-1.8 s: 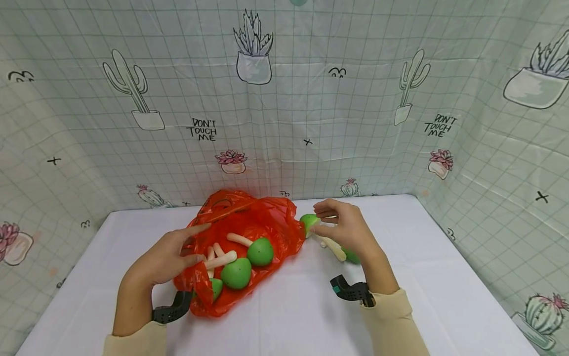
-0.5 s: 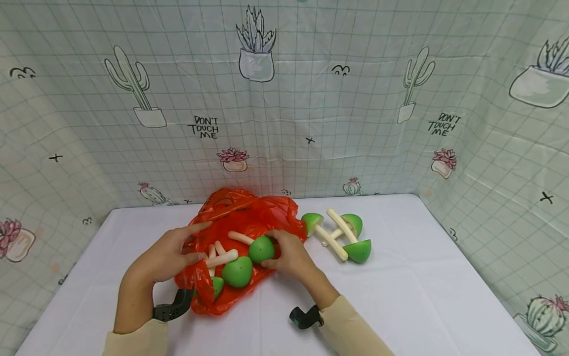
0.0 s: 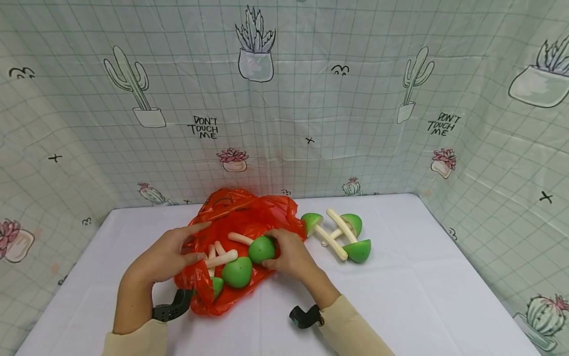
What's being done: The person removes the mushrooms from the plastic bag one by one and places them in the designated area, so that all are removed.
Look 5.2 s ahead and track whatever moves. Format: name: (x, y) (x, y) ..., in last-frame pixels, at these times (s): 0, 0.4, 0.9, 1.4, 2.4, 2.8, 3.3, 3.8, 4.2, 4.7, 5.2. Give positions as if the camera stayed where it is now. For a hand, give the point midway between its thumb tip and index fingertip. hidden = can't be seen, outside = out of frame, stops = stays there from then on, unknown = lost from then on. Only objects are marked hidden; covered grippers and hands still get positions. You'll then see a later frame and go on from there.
green-capped toy mushroom: (256, 247) (258, 245) (266, 241) (293, 223) (354, 206) (362, 208) (367, 213) (375, 217) (376, 222) (373, 229) (373, 229)
right hand: (266, 247) (267, 245) (277, 240) (305, 226) (364, 207) (371, 209) (376, 213) (385, 217) (384, 223) (381, 228) (380, 229)

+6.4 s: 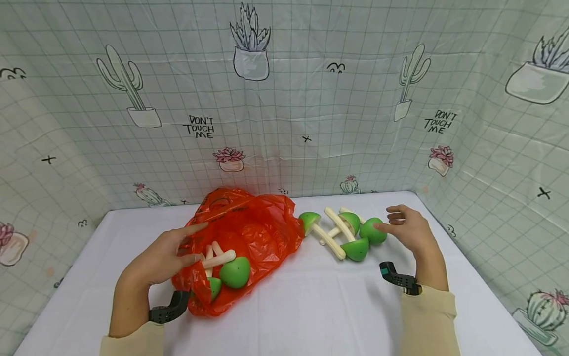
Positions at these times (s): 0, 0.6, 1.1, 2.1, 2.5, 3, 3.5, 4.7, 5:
green-capped toy mushroom: (231, 268) (231, 268) (231, 268) (231, 268) (231, 268) (231, 268) (231, 267) (237, 262) (240, 258)
right hand: (380, 216) (360, 210) (327, 210) (265, 242) (251, 255) (243, 264) (238, 269) (245, 263) (248, 259)

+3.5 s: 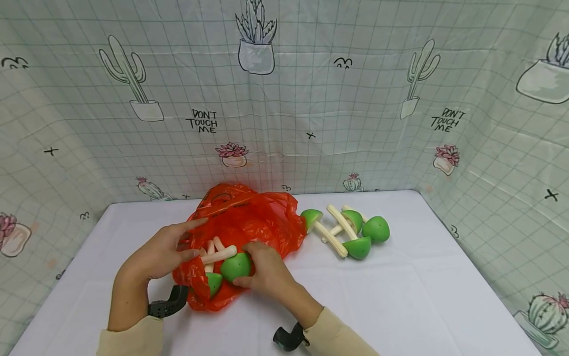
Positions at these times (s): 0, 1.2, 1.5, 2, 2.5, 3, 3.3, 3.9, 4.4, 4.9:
green-capped toy mushroom: (233, 263) (239, 259) (242, 255) (251, 246) (257, 240) (255, 237) (263, 227) (304, 203) (322, 203) (331, 208)
right hand: (240, 265) (247, 260) (250, 256) (258, 248) (265, 240) (265, 239) (274, 233) (314, 210) (330, 209) (338, 212)

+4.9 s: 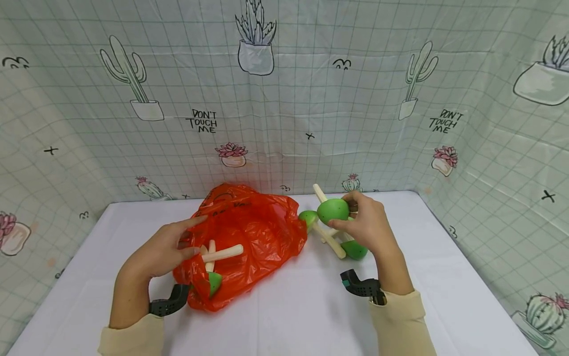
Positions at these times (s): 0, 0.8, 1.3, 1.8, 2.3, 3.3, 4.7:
green-capped toy mushroom: (330, 208) (333, 217) (330, 225) (327, 226) (318, 236) (314, 241) (314, 242)
right hand: (337, 212) (338, 220) (335, 230) (329, 234) (323, 241) (324, 241) (239, 247)

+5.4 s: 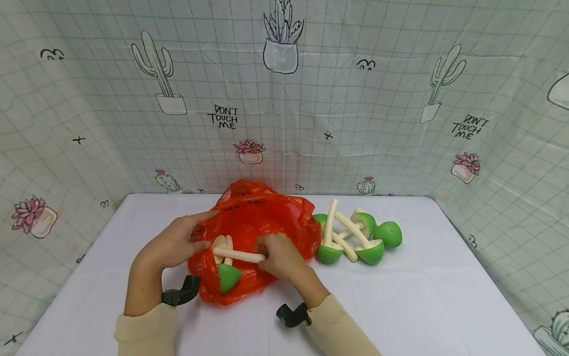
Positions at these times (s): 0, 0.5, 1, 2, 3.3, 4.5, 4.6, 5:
green-capped toy mushroom: (228, 253) (233, 247) (238, 241) (257, 227) (297, 212) (344, 222) (347, 223) (352, 228)
right hand: (259, 259) (261, 247) (264, 239) (289, 226) (335, 210) (385, 220) (386, 222) (390, 228)

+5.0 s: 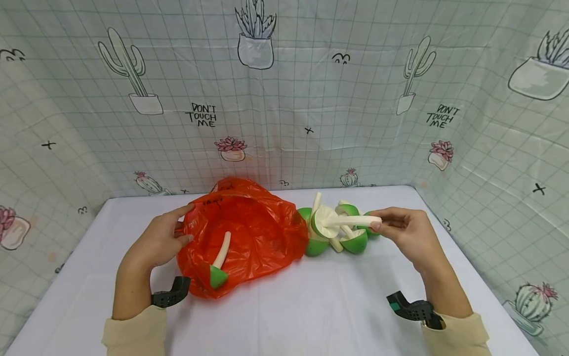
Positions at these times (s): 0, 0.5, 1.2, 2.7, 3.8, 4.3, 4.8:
green-capped toy mushroom: (334, 221) (337, 224) (342, 231) stops
right hand: (370, 218) (371, 223) (374, 244) (357, 239) (216, 272) stops

